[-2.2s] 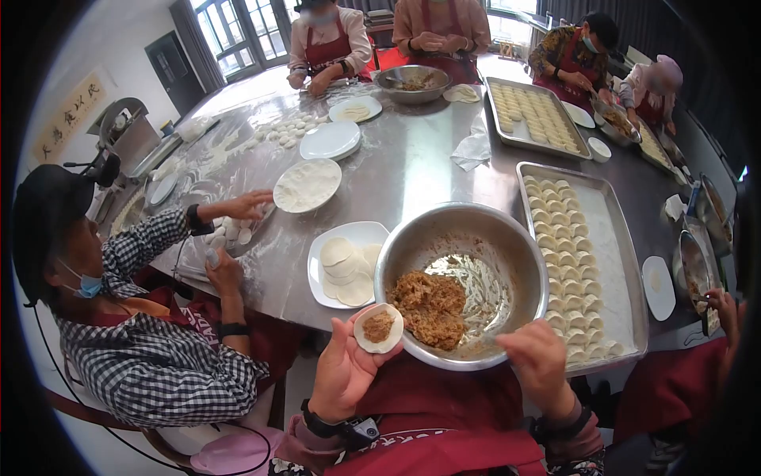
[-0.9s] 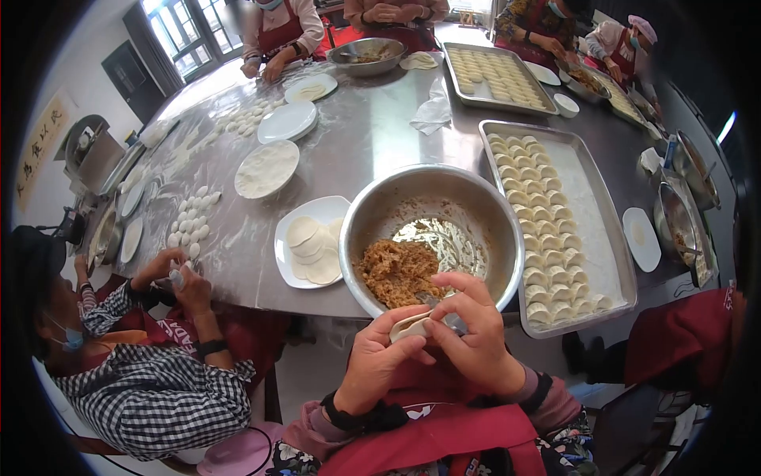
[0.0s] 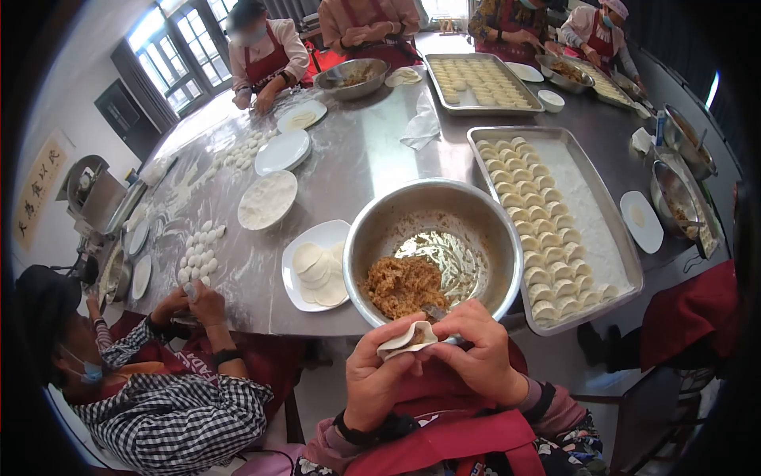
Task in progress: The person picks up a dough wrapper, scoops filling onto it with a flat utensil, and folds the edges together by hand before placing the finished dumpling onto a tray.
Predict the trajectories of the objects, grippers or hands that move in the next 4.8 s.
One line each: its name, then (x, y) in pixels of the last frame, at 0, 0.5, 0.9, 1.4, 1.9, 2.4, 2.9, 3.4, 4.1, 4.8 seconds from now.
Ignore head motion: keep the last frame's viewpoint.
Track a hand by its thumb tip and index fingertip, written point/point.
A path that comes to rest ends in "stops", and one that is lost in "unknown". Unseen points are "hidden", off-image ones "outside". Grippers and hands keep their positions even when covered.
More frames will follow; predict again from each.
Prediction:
dumpling wrapper with filling: (408, 340) (421, 349) (425, 356) (425, 362) (418, 358) (422, 361) (424, 360) (421, 357) (415, 359) (412, 356)
left hand: (409, 356)/(402, 322) (427, 363)/(422, 332) (428, 365)/(428, 339) (431, 368)/(434, 340) (418, 367)/(414, 332) (433, 372)/(417, 332) (431, 369)/(427, 335) (416, 362)/(406, 324) (413, 365)/(399, 330) (416, 367)/(405, 327)
right hand: (429, 349)/(434, 332) (442, 351)/(452, 336) (447, 353)/(453, 341) (443, 361)/(450, 352) (436, 363)/(440, 355) (438, 359)/(443, 352) (436, 360)/(442, 353) (431, 364)/(436, 354) (424, 363)/(424, 355) (416, 357)/(415, 347)

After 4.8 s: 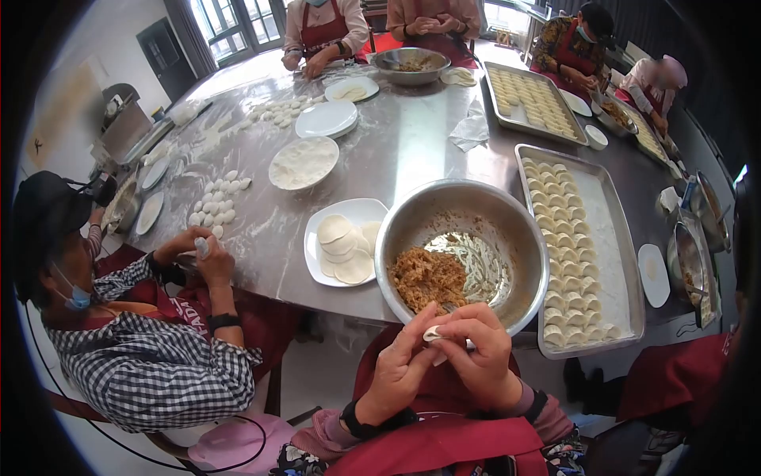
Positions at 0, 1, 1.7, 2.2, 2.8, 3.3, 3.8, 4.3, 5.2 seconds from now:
dumpling wrapper with filling: (434, 337) (438, 362) (446, 346) (450, 340) (457, 334) (460, 336) (443, 339) (439, 346) (448, 344)
left hand: (433, 350)/(433, 308) (436, 357)/(432, 317) (452, 352)/(451, 326) (448, 358)/(441, 316) (419, 333)/(450, 312) (416, 322)/(455, 312) (410, 321)/(448, 312) (417, 321)/(456, 315) (430, 327)/(463, 333)
right hand: (438, 338)/(441, 327) (437, 353)/(431, 348) (453, 349)/(448, 340) (447, 342)/(443, 326) (463, 335)/(463, 302) (456, 349)/(471, 297) (451, 335)/(447, 313) (448, 344)/(442, 336) (438, 358)/(436, 354)

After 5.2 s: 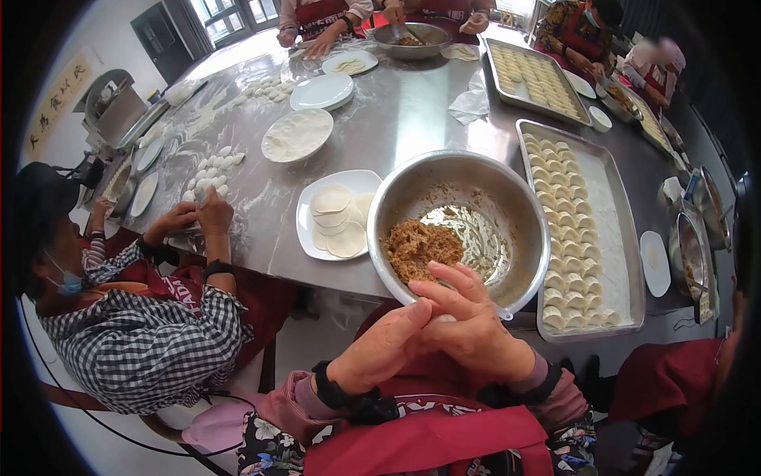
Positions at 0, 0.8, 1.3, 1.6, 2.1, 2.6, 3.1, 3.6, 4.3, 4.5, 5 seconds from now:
dumpling wrapper with filling: (441, 320) (445, 327) (477, 323) (512, 336) (633, 289) (613, 302) (610, 302) (605, 301) (610, 302) stops
left hand: (422, 300)/(458, 308) (421, 293)/(466, 300) (426, 290)/(477, 292) (478, 296)/(509, 282) (404, 248)/(438, 240) (408, 241)/(431, 233) (310, 227)/(329, 217) (304, 197)/(305, 191) (331, 189)/(328, 181) (321, 197)/(316, 198) (319, 198)/(321, 194)
right hand: (430, 335)/(429, 330) (450, 331)/(447, 323) (467, 335)/(472, 295) (508, 338)/(511, 312) (635, 290)/(633, 277) (615, 301)/(616, 291) (613, 302)/(611, 294) (613, 305)/(609, 296) (615, 304)/(610, 294) (622, 304)/(621, 293) (621, 304)/(621, 295)

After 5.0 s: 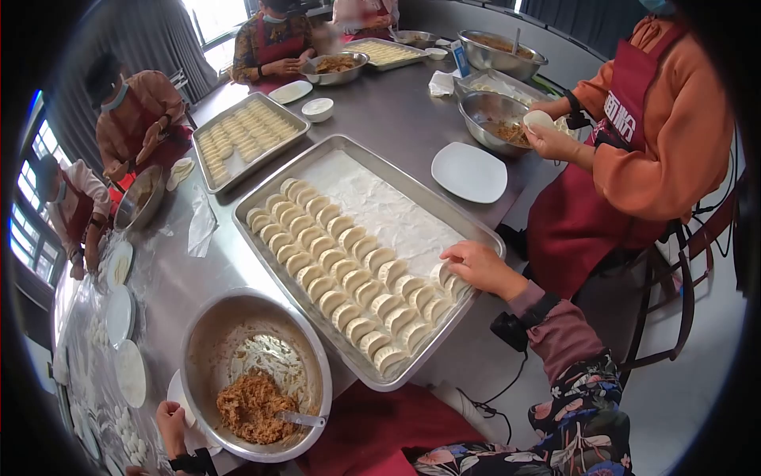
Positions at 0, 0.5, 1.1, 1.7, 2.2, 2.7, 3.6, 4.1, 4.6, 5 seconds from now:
round dough wrapper: (187, 413) (189, 410) (176, 422) (188, 458) (217, 462) (223, 465) (222, 440) (221, 448) (228, 452) (232, 448)
flat metal filling spatula: (301, 419) (301, 419) (301, 419) (289, 419) (268, 418) (259, 411) (254, 439) (261, 440) (266, 424) (260, 423)
left hand: (180, 410)/(178, 407) (180, 408)/(180, 409) (172, 422)/(167, 419) (183, 462)/(179, 460) (215, 471)/(208, 453) (218, 474)/(214, 457) (198, 458)/(212, 421) (192, 466)/(212, 427) (201, 471)/(217, 433) (201, 465)/(221, 429)
right hand: (452, 268)/(446, 259) (451, 268)/(450, 265) (442, 284)/(435, 273) (311, 429)/(296, 427) (261, 419)/(249, 415) (265, 421)/(252, 416) (279, 461)/(257, 461) (297, 472)/(273, 470) (269, 412)/(267, 413) (269, 414)/(261, 415)

